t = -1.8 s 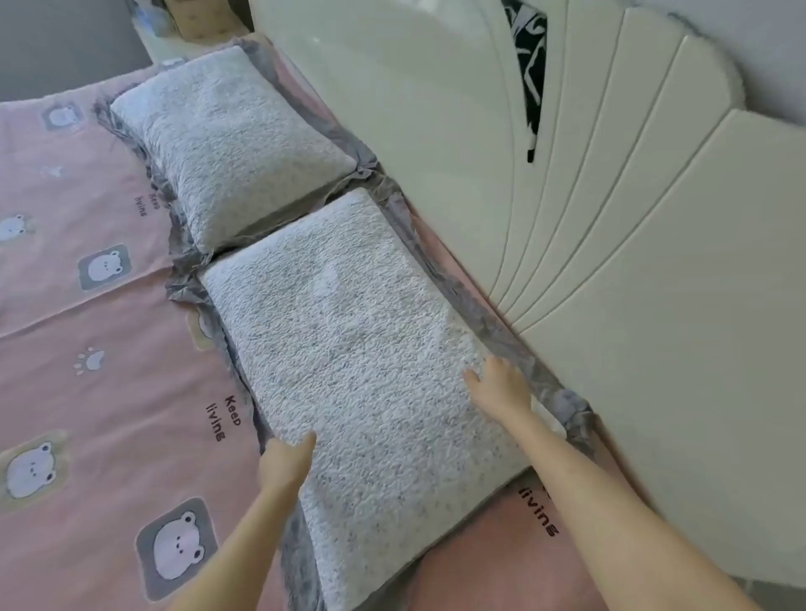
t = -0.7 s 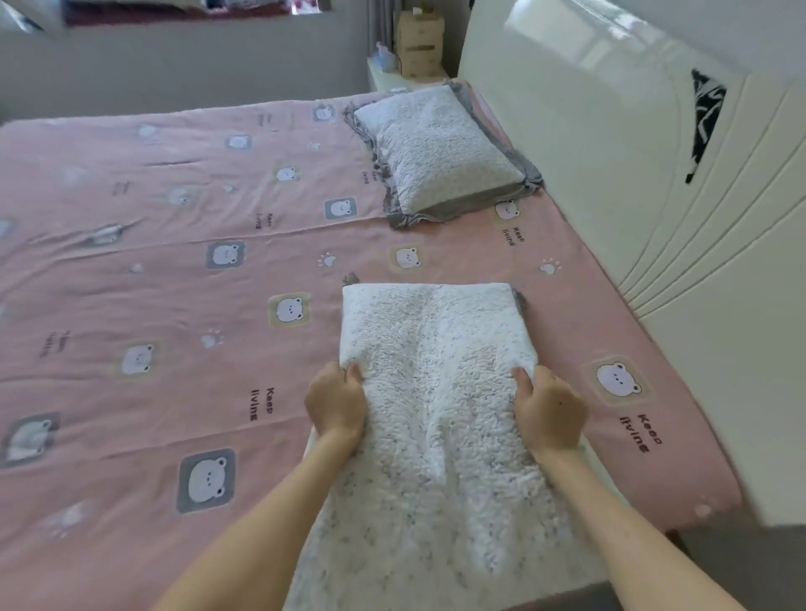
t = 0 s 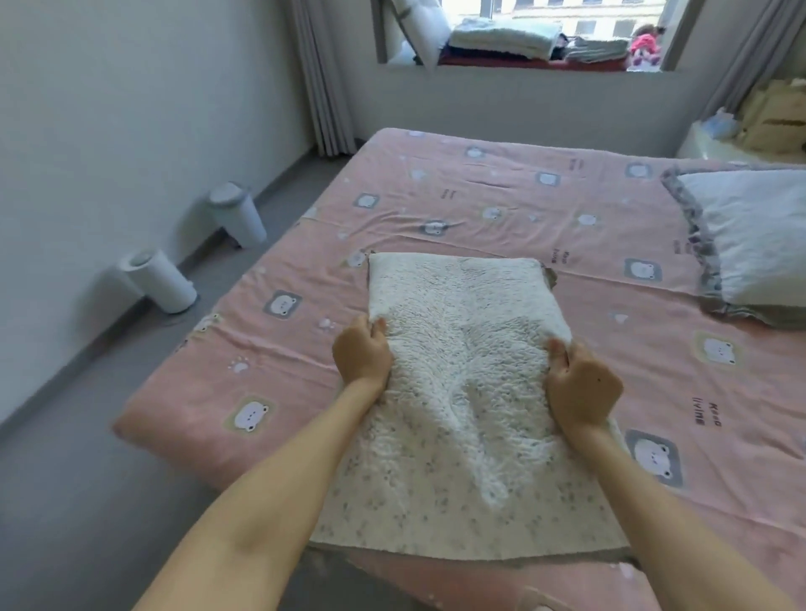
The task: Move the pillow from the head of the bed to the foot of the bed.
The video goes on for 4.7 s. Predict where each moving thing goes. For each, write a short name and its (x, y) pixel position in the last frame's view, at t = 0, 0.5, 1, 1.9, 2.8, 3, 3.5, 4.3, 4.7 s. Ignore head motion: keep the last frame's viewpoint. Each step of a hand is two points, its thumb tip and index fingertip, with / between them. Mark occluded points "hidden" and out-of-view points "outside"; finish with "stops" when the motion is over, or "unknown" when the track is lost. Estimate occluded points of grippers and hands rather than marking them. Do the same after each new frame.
white pillow with gray ruffle: (469, 397) (361, 335) (336, 312) stops
white pillow with gray ruffle: (762, 239) (762, 239) (762, 239) (762, 239) (762, 239) (762, 239) (762, 239) (763, 236) (707, 265)
left hand: (376, 317)/(370, 338) (250, 243)/(244, 259) (235, 247)/(236, 237) (504, 330)/(508, 313) (662, 264)/(661, 255) (643, 266)/(642, 256) (604, 273)/(598, 265) (602, 272)/(597, 264) (595, 272)/(589, 269)
right hand: (557, 336)/(564, 361) (376, 248)/(383, 273) (337, 286)/(336, 286) (680, 473)/(671, 462) (782, 331)/(792, 328) (718, 306)/(744, 299) (667, 333)/(699, 326) (754, 272)/(752, 271) (666, 302)/(668, 290)

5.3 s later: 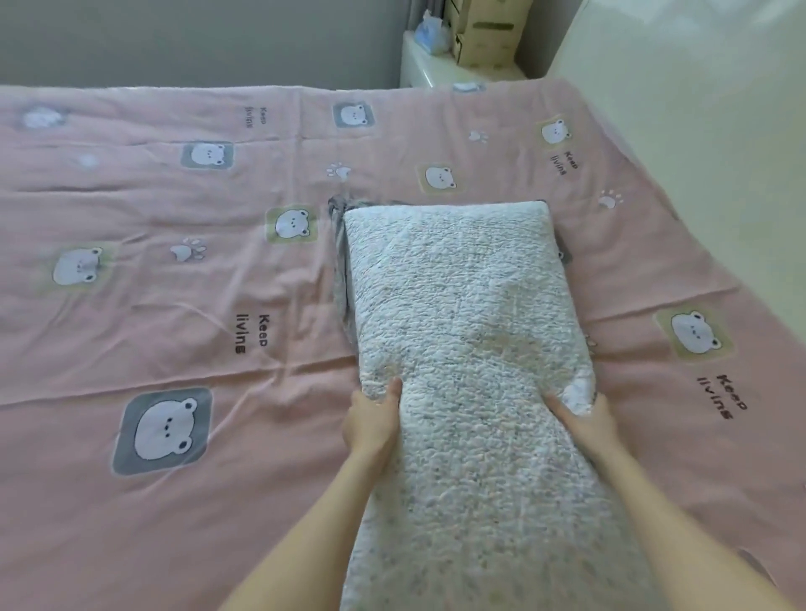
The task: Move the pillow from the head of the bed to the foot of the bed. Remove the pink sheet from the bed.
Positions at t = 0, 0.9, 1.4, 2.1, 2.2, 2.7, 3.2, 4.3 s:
white pillow with gray ruffle: (479, 403) outside outside outside outside hidden hidden hidden
pink bear-print sheet: (239, 365) (239, 365) (239, 365) (239, 365) (239, 365) (239, 365) (239, 365) outside
right hand: (538, 390)/(577, 396) outside outside outside outside outside unknown

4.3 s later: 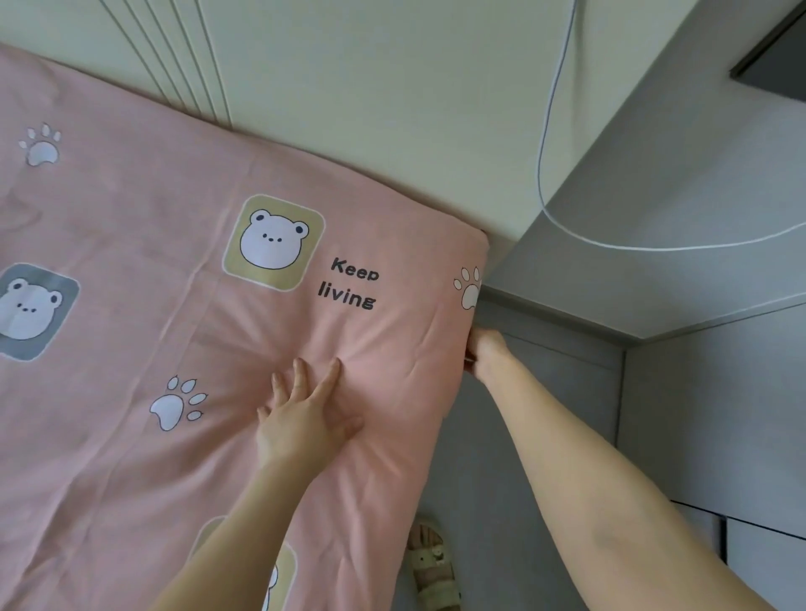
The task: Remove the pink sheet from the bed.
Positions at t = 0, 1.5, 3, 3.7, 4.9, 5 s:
pink bear-print sheet: (214, 353) (314, 344) hidden hidden outside outside
left hand: (362, 411)/(336, 353) (466, 322)/(450, 313) (239, 237)/(249, 310) unknown
right hand: (455, 339)/(449, 337) (533, 388)/(528, 392) (180, 341)/(169, 440) unknown

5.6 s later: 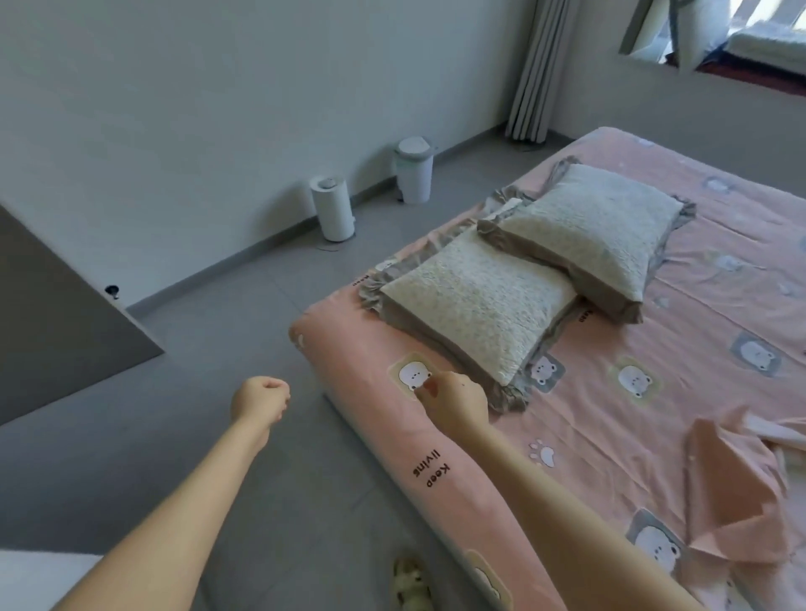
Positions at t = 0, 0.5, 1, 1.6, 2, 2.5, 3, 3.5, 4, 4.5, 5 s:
pink bear-print sheet: (680, 378) (680, 378) (350, 313) (326, 297) (322, 287) (407, 267) (459, 242) (485, 233) (487, 204) outside outside
left hand: (281, 391)/(290, 392) (271, 323)/(275, 325) (296, 323)/(296, 328) (275, 328)/(275, 320) (288, 287)/(278, 289) (334, 282)/(336, 274) (364, 259)/(368, 260) (362, 224)/(366, 224) (345, 181)/(353, 182) (318, 106)/(319, 106) (346, 77)/(348, 77)
right hand: (426, 385)/(440, 404) (336, 314)/(345, 319) (299, 299)/(310, 300) (291, 297)/(297, 298) (313, 270)/(313, 273) (403, 224)/(398, 222) (363, 258)/(375, 263) (471, 247)/(471, 250) (416, 226)/(419, 224) (375, 149)/(373, 156) (384, 116)/(384, 122)

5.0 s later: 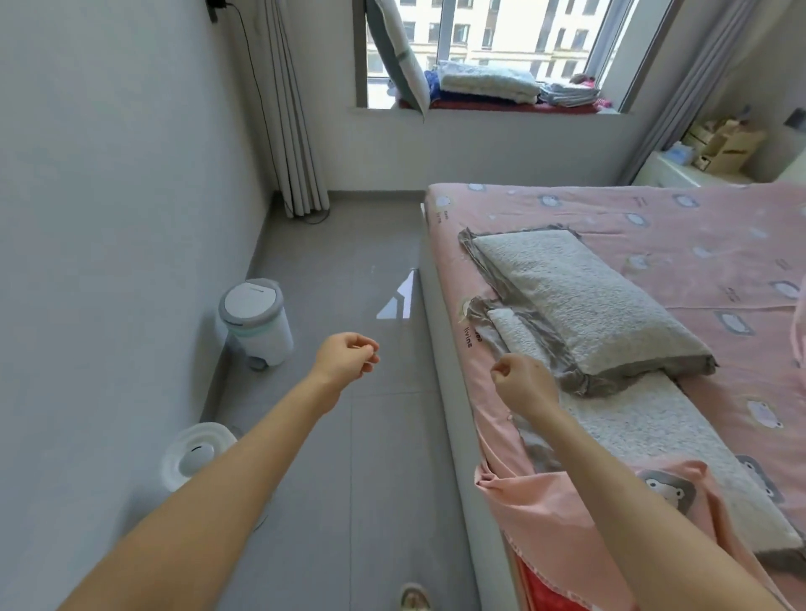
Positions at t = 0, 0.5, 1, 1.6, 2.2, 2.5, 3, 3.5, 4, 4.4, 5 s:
pink bear-print sheet: (718, 315) (718, 315) (718, 315) (718, 315) (491, 188) (488, 175) (502, 138) (532, 110) (556, 73) (728, 396) (728, 396)
left hand: (366, 349)/(378, 351) (367, 176)/(375, 179) (364, 131)/(370, 132) (408, 154)/(411, 152) (431, 194)/(431, 198) (428, 186)/(428, 182) (437, 173)/(442, 172) (483, 127)/(478, 121) (605, 12)/(596, 16) (574, 110)/(574, 113) (519, 91)/(521, 91)
right hand: (500, 374)/(490, 379) (462, 220)/(459, 228) (429, 168)/(432, 169) (434, 183)/(435, 182) (432, 190)/(438, 197) (424, 191)/(432, 193) (450, 156)/(452, 147) (514, 134)/(506, 131) (577, 68)/(569, 75) (597, 112)/(592, 104) (550, 107)/(546, 107)

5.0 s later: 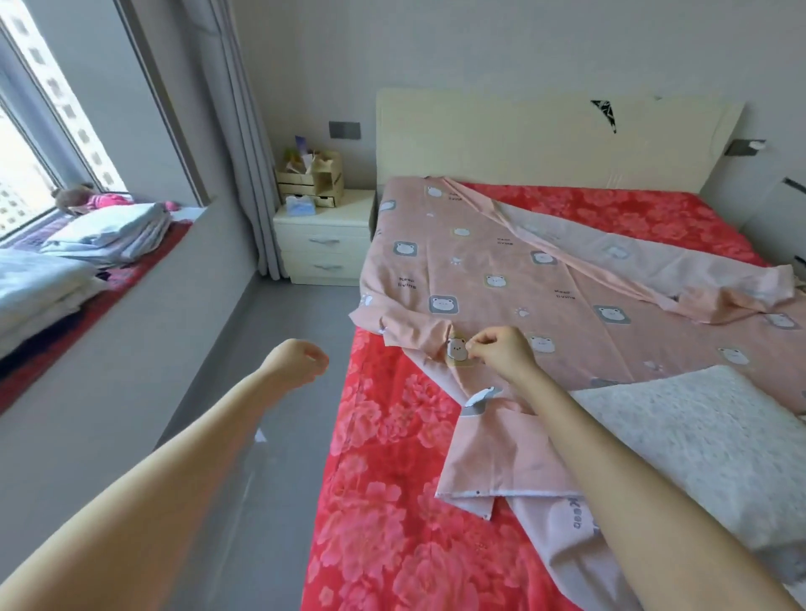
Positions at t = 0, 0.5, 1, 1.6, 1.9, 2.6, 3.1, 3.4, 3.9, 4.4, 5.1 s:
pink bear-print sheet: (579, 321) (579, 321) (579, 321) (579, 321) (579, 321) (579, 321) (428, 193) (424, 174) (427, 110) (449, 127) (441, 165)
left hand: (320, 368)/(329, 367) (83, 350)/(97, 351) (209, 253)/(214, 258) (281, 167)/(284, 171) (317, 149)/(320, 151) (370, 173)/(371, 169) (386, 187)/(381, 186) (384, 174)/(379, 172) (429, 93)/(421, 97) (445, 124)/(439, 127) (448, 164)/(437, 156)
right hand: (469, 349)/(469, 357) (276, 381)/(267, 387) (300, 325)/(295, 331) (344, 206)/(340, 209) (358, 183)/(354, 188) (393, 188)/(390, 187) (398, 197)/(393, 197) (387, 171)/(393, 183) (425, 123)/(419, 119) (421, 139)/(419, 137) (412, 186)/(409, 181)

